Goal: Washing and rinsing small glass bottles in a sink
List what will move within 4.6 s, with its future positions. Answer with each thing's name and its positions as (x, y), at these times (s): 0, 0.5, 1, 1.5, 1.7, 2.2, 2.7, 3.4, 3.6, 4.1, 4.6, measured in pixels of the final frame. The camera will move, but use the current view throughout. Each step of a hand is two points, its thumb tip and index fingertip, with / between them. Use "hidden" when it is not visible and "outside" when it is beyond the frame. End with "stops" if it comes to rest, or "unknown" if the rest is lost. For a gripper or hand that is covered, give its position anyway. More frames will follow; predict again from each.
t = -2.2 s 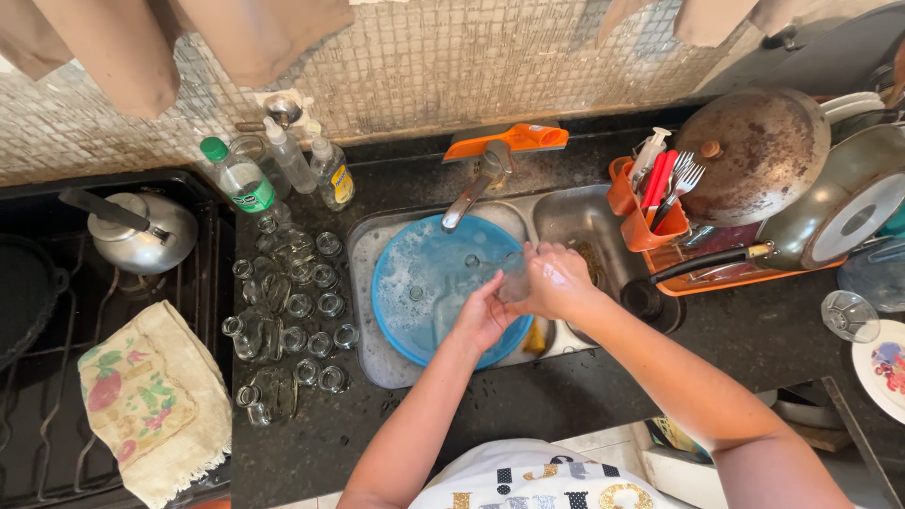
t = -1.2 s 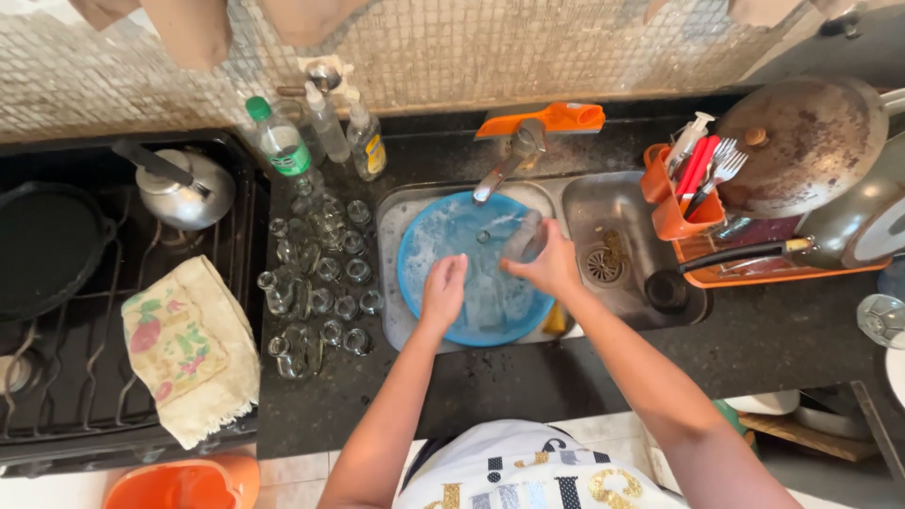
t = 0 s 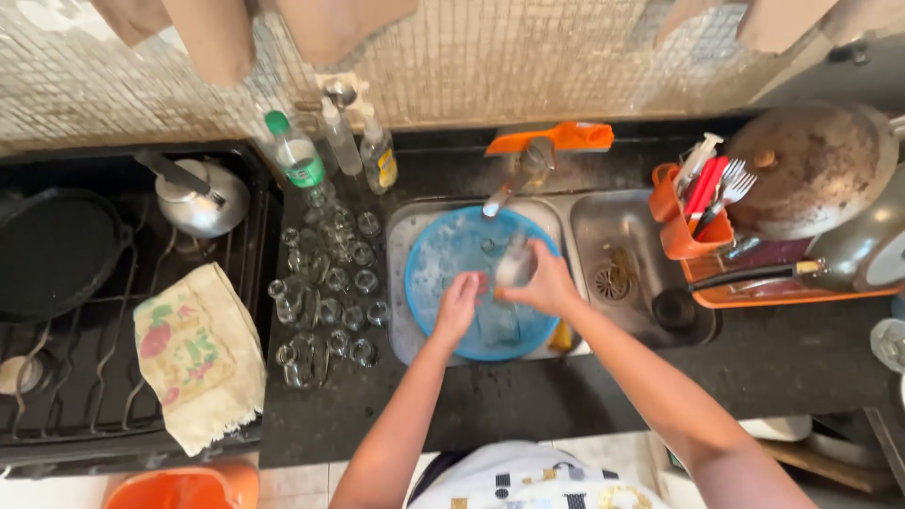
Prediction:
small clear glass bottle: (515, 264) (477, 269) (481, 268) (488, 312) (495, 312) (481, 316) (471, 309) (461, 306) (452, 288) stops
small clear glass bottle: hidden hidden hidden hidden hidden hidden hidden (490, 249) (502, 267) (513, 256) (530, 264)
left hand: (475, 275)/(484, 275) (501, 288)/(488, 272) (476, 293)/(463, 251) (490, 342)/(494, 312) (503, 300)/(511, 311) (473, 301)/(503, 310) (468, 298)/(494, 311) (480, 327)/(449, 312) (479, 299)/(461, 282) (521, 289)/(496, 277) (465, 323)/(458, 300)
right hand: (494, 296)/(523, 249) (500, 301)/(503, 232) (502, 258)/(488, 265) (527, 264)/(525, 259) (521, 282)/(514, 280) (469, 257)/(461, 252) (466, 258)/(467, 236) (502, 271)/(507, 231) (521, 293)/(508, 244) (509, 270)/(529, 244) (549, 302)/(529, 253)

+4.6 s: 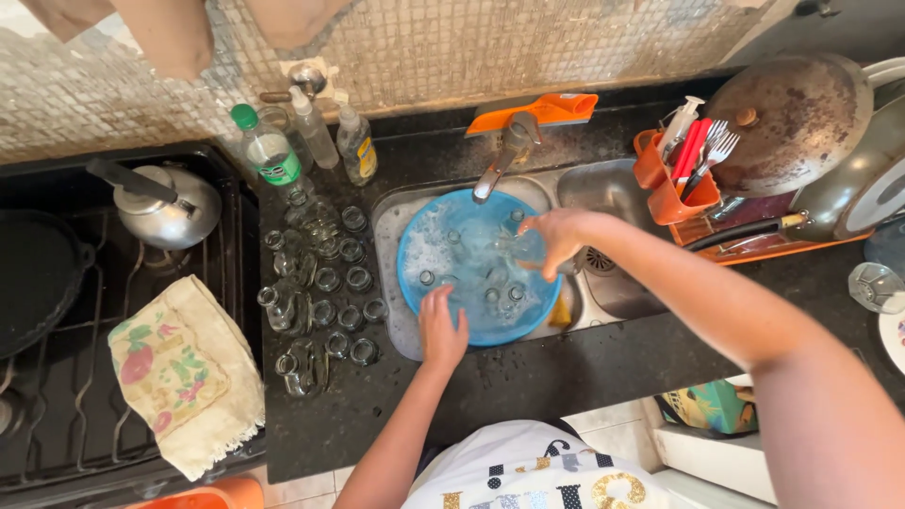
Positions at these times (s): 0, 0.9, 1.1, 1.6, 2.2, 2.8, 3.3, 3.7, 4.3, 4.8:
small clear glass bottle: (525, 246) (533, 246) (532, 237) (516, 245) (512, 248) (545, 254) (554, 222) (553, 228) (554, 235) (556, 237)
left hand: (463, 312)/(454, 289) (454, 318)/(451, 302) (455, 317)/(451, 301) (455, 320)/(451, 303) (457, 316)/(453, 303) (460, 318)/(456, 305) (459, 317)/(456, 310) (430, 314)/(403, 304) (417, 299)/(419, 317) (420, 299)/(422, 318)
right hand: (547, 282)/(521, 235) (533, 288)/(523, 220) (509, 268)/(531, 211) (492, 281)/(510, 219) (491, 286)/(505, 223) (537, 281)/(531, 237) (532, 246)/(524, 212) (544, 242)/(535, 215) (559, 257)/(536, 221) (560, 258)/(536, 222)

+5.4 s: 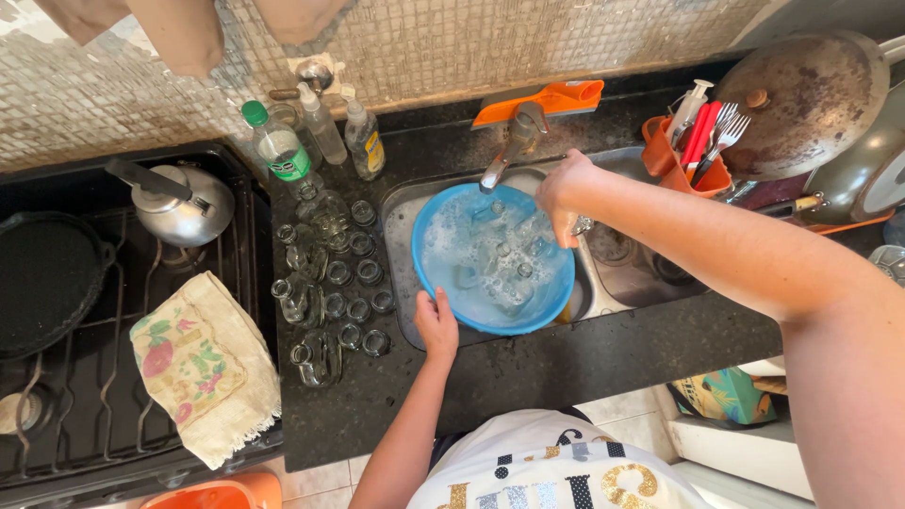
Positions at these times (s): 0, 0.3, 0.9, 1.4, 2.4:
small clear glass bottle: (573, 223) (571, 225) (562, 223) (554, 221) (600, 279)
right hand: (573, 244)/(549, 211) (574, 245)/(548, 211) (572, 245)/(543, 207) (559, 259)/(548, 200) (597, 286)/(591, 270)

